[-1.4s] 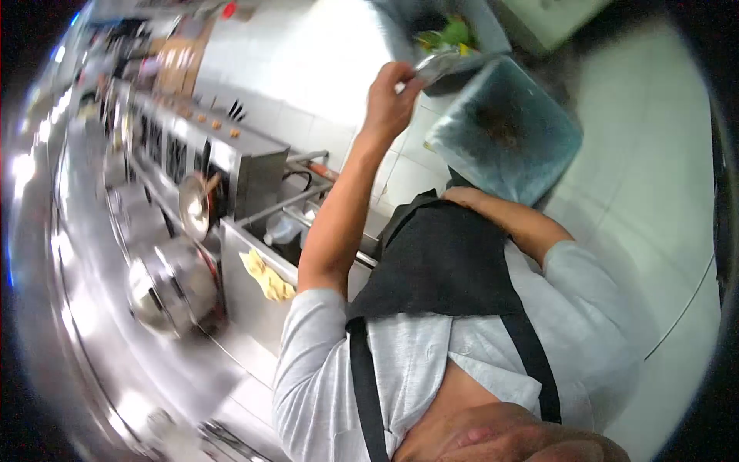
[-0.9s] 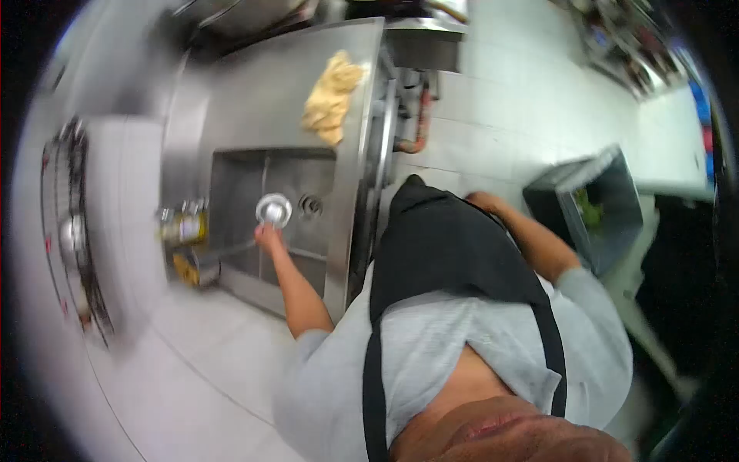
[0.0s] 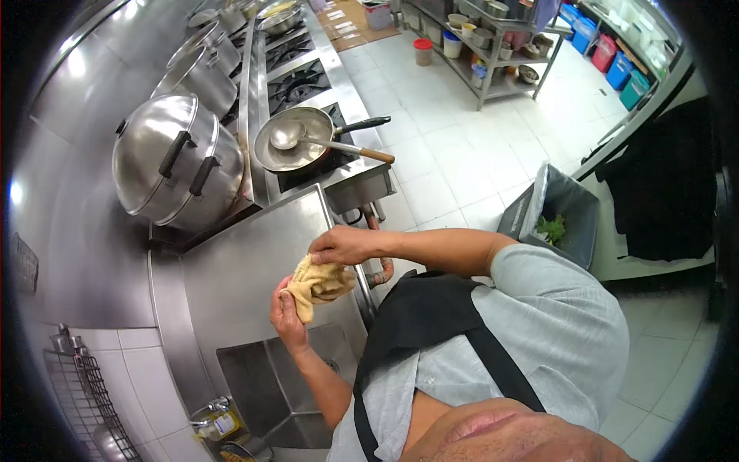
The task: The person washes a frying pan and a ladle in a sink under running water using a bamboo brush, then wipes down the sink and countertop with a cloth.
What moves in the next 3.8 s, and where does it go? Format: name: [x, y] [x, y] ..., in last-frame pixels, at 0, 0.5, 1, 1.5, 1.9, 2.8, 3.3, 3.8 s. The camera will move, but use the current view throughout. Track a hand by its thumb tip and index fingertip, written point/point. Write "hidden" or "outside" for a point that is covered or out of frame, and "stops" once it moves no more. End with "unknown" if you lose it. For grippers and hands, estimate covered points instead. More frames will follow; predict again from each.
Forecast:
yellow cloth: [318, 284] [321, 276] [329, 286] [316, 258] [309, 258] [297, 289] [297, 289] hidden
left hand: [292, 293]/[292, 279] [282, 285]/[281, 273] [316, 275]/[311, 271] [301, 275]/[318, 259] [289, 262]/[289, 247] [182, 200]/[153, 178] unknown
right hand: [315, 264]/[314, 258] [325, 288]/[308, 259] [306, 262]/[303, 255] [338, 287]/[325, 274] [321, 236]/[316, 237] [543, 38]/[481, 15] unknown

